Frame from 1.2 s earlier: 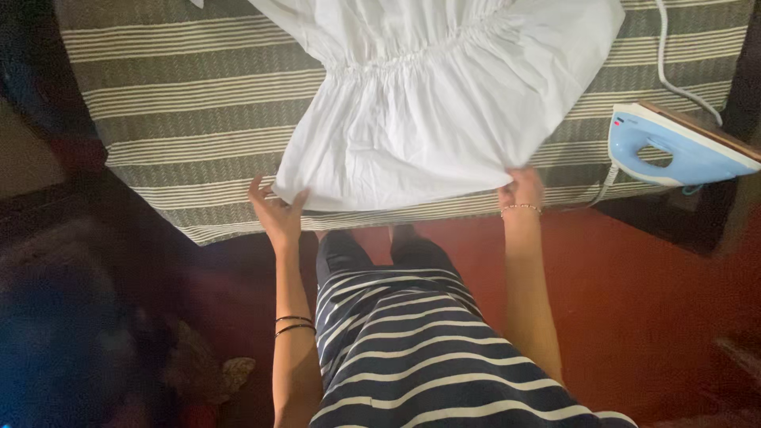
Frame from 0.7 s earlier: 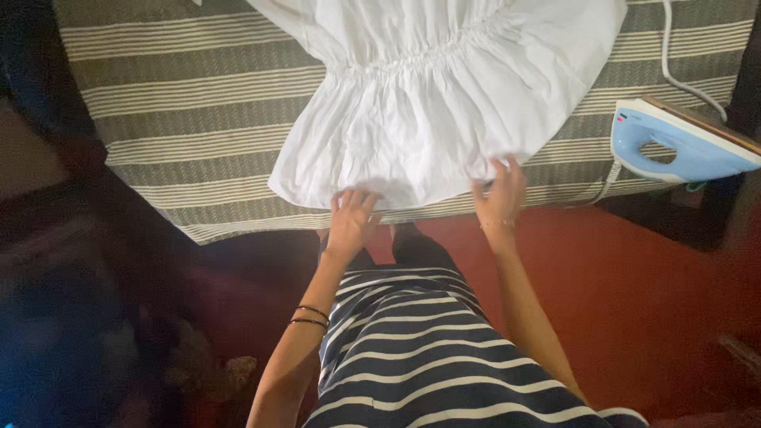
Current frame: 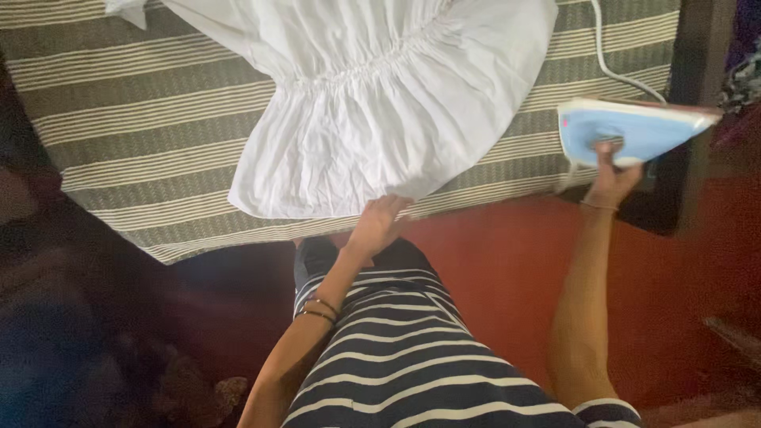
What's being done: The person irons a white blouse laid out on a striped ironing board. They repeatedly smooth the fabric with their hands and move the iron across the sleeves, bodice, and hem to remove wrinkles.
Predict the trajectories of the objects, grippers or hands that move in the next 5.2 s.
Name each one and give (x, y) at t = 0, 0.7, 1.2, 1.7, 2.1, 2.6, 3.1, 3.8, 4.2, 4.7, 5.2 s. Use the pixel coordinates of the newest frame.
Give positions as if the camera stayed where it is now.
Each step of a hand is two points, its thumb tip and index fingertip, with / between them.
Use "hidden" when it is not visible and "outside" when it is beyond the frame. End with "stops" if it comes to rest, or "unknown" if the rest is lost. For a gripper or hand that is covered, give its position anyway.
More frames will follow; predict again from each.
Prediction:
light blue and white iron: (624, 132) (385, 195) (395, 193) (401, 183) (409, 188) (410, 189) (434, 219) (380, 187) (372, 185) (358, 202) (362, 186)
left hand: (407, 219)/(409, 200) (305, 207)/(304, 191) (310, 215)/(310, 201) (352, 233)/(346, 196) (336, 231)/(339, 198) (317, 244)/(315, 213) (330, 246)/(327, 217) (304, 235)/(294, 212) (308, 233)/(299, 209) (311, 236)/(304, 211) (312, 236)/(306, 209)
right hand: (604, 144)/(616, 140) (381, 195)/(393, 202) (391, 180)/(397, 184) (396, 173)/(406, 181) (406, 172)/(413, 178) (406, 177)/(412, 181) (436, 211)/(438, 211) (376, 172)/(384, 178) (367, 169)/(376, 177) (353, 186)/(365, 195) (356, 170)/(369, 182)

